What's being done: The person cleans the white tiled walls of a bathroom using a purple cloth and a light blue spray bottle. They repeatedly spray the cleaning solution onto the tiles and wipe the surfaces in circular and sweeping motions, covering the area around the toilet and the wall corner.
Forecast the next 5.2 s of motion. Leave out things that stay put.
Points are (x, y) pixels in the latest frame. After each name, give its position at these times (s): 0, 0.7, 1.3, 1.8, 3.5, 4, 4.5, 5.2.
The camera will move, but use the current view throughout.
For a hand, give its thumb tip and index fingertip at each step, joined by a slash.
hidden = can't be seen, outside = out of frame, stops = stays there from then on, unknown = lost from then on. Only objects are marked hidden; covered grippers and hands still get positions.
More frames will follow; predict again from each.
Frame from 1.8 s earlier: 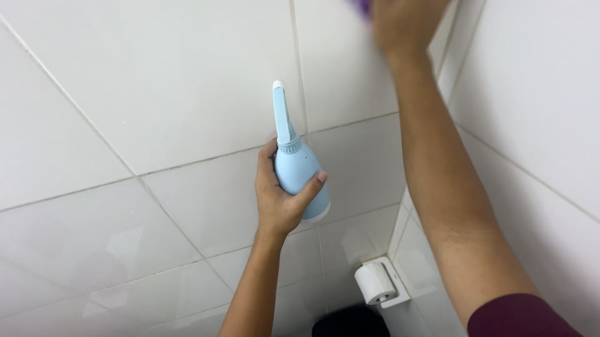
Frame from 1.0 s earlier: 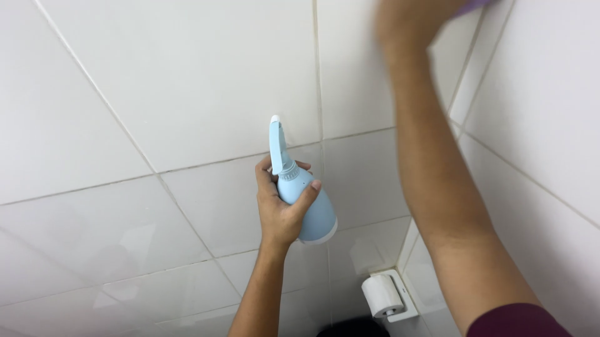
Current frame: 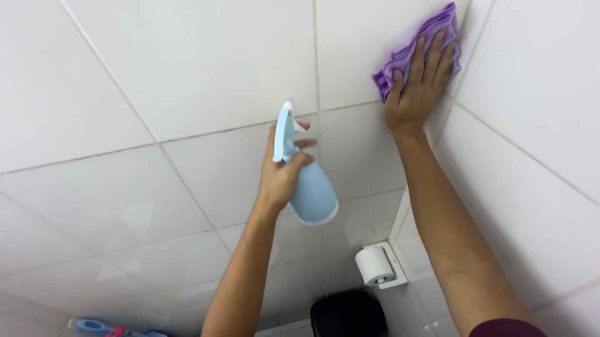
light blue spray bottle: (305, 175) (278, 118) (244, 163) (226, 190) (255, 192) (267, 218) (277, 219) (278, 220)
purple striped cloth: (420, 58) (401, 84) (366, 26) outside hidden hidden outside (366, 46)
left hand: (303, 157)/(296, 120) (289, 80)/(287, 50) (248, 119)/(248, 102) (222, 155)/(223, 133) (251, 166)/(256, 147) (266, 189)/(270, 170) (270, 192)/(272, 168) (274, 195)/(278, 172)
right hand: (400, 69)/(421, 38) (381, 87)/(410, 62) (335, 18)/outside outside unknown

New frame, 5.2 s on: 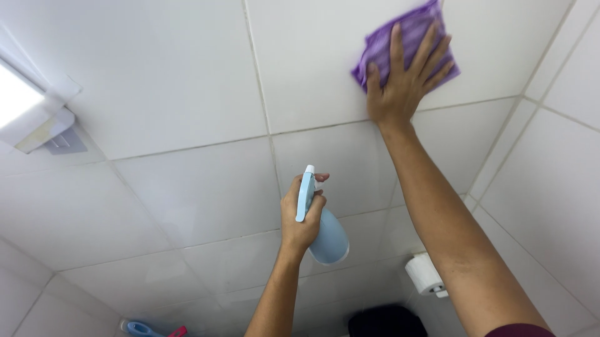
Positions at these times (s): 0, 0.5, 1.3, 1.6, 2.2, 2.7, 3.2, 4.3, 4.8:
light blue spray bottle: (322, 223) (320, 233) (278, 202) (225, 160) (192, 173) (183, 208) (178, 217) (177, 236) (180, 232)
purple striped cloth: (406, 52) (282, 11) (392, 72) (385, 84) (330, 97) hidden hidden (155, 28) (145, 65)
left hand: (318, 199)/(321, 178) (316, 207)/(319, 188) (273, 170)/(279, 155) (210, 110)/(221, 111) (189, 121)/(198, 127) (174, 165)/(184, 160) (164, 176)/(176, 168) (169, 194)/(180, 185) (174, 197)/(183, 186)
right hand: (371, 66)/(396, 29) (254, 26)/outside (355, 97)/(357, 64) (355, 103)/(355, 73) (300, 117)/(308, 83) unknown

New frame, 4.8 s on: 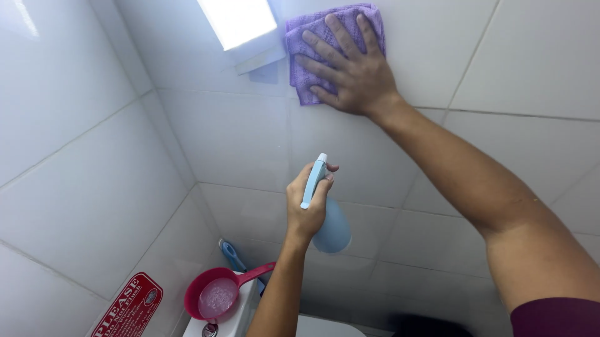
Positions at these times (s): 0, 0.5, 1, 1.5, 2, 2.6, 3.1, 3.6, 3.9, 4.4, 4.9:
light blue spray bottle: (327, 213) (332, 227) (341, 229) (340, 242) (446, 257) (504, 237) (470, 245) (451, 242) (455, 245) (454, 254) (449, 257)
purple striped cloth: (335, 51) (478, 28) (442, 66) (381, 96) (592, 263) (570, 155) (585, 126) outside outside outside outside
left hand: (328, 179)/(333, 170) (330, 189)/(336, 181) (342, 194)/(348, 184) (336, 211)/(339, 197) (456, 232)/(469, 218) (501, 208)/(506, 201) (464, 222)/(473, 210) (447, 220)/(455, 207) (451, 223)/(461, 209) (447, 229)/(456, 216) (446, 232)/(454, 219)
right hand: (308, 76)/(301, 40) (408, 60)/(439, 16) (377, 77)/(405, 42) (367, 101)/(372, 73) outside/(595, 237) (540, 164)/(570, 140) (570, 138)/outside outside (561, 177)/outside (596, 161)/outside outside

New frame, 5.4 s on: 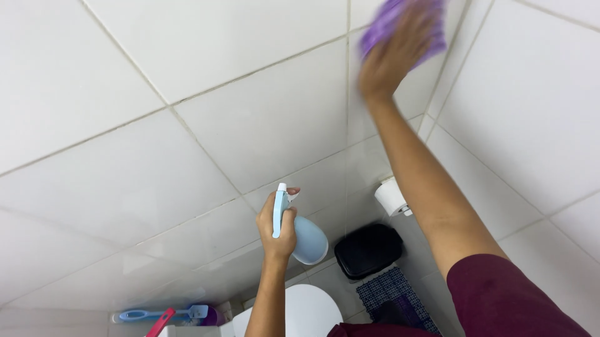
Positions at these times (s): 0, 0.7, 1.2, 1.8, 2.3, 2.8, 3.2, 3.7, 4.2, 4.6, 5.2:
light blue spray bottle: (302, 232) (312, 238) (310, 237) (314, 243) (313, 252) (295, 248) (278, 254) (273, 290) (267, 289) (259, 295) (248, 298)
purple striped cloth: (405, 30) (388, 46) (358, 115) (364, 87) (375, 120) (372, 225) (350, 146) (302, 131) (257, 156) (228, 154) (241, 189)
left hand: (289, 211)/(295, 193) (300, 215)/(305, 197) (296, 217)/(304, 198) (297, 223)/(303, 205) (305, 226)/(313, 207) (281, 225)/(284, 204) (267, 230)/(269, 215) (258, 268)/(260, 250) (253, 273)/(254, 250) (244, 281)/(244, 256) (236, 284)/(230, 261)
right hand: (380, 54)/(408, 32) (365, 62)/(395, 35) (345, 117)/(349, 91) (350, 97)/(366, 67) (366, 120)/(375, 104) (391, 209)/(367, 204) (318, 166)/(318, 139) (280, 165)/(271, 144) (250, 190)/(240, 171) (220, 188)/(202, 170) (230, 208)/(214, 186)

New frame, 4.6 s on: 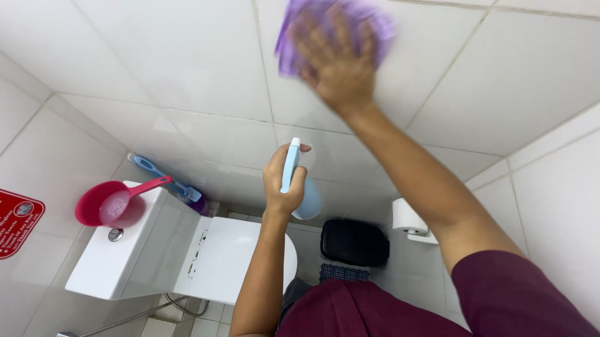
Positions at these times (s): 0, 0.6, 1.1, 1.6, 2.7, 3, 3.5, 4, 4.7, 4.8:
light blue spray bottle: (303, 189) (292, 187) (295, 187) (301, 186) (290, 185) (290, 183) (288, 177) (299, 182) (291, 183) (293, 183)
purple striped cloth: (333, 36) (322, 85) (401, 55) (383, 37) (382, 27) (350, 64) (399, 29) (339, 96) (364, 23) (312, 58)
left hand: (295, 170)/(303, 149) (286, 170)/(289, 147) (283, 173)/(286, 148) (289, 172)/(291, 148) (279, 177)/(281, 153) (277, 175)/(280, 152) (276, 168)/(280, 144) (290, 166)/(298, 144) (278, 169)/(281, 145) (279, 167)/(284, 145)
right hand: (305, 73)/(300, 41) (302, 100)/(298, 69) (344, 79)/(365, 47) (326, 61)/(359, 19) (311, 46)/(335, 0) (306, 86)/(307, 57) (337, 52)/(370, 14) (321, 114)/(327, 87) (314, 48)/(341, 8) (291, 86)/(300, 51)

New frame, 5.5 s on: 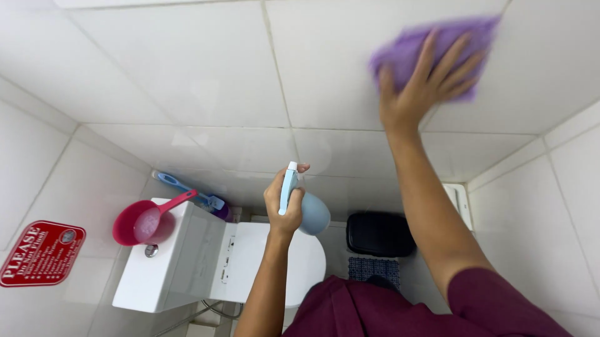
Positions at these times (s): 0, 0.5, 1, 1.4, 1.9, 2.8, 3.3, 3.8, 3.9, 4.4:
light blue spray bottle: (307, 206) (332, 239) (274, 171) (258, 172) (253, 200) (249, 222) (240, 231) (251, 240) (243, 244) (205, 281)
purple striped cloth: (434, 60) (430, 106) (401, 193) (362, 99) (239, 35) (214, 38) (238, 95) (257, 60) (253, 102) (183, 98)
left hand: (297, 192)/(301, 169) (321, 213)/(329, 198) (258, 130)/(269, 131) (243, 134)/(252, 127) (234, 167)/(243, 157) (232, 192)/(240, 182) (227, 202)/(231, 189) (238, 213)/(244, 200) (227, 219)/(231, 205) (185, 262)/(187, 245)
right hand: (381, 70)/(426, 40) (413, 112)/(428, 88) (420, 182)/(395, 172) (373, 105)/(389, 67) (216, 55)/(218, 20) (204, 55)/(185, 31) (247, 112)/(217, 106) (244, 105)/(220, 64) (256, 135)/(224, 111) (193, 124)/(156, 109)

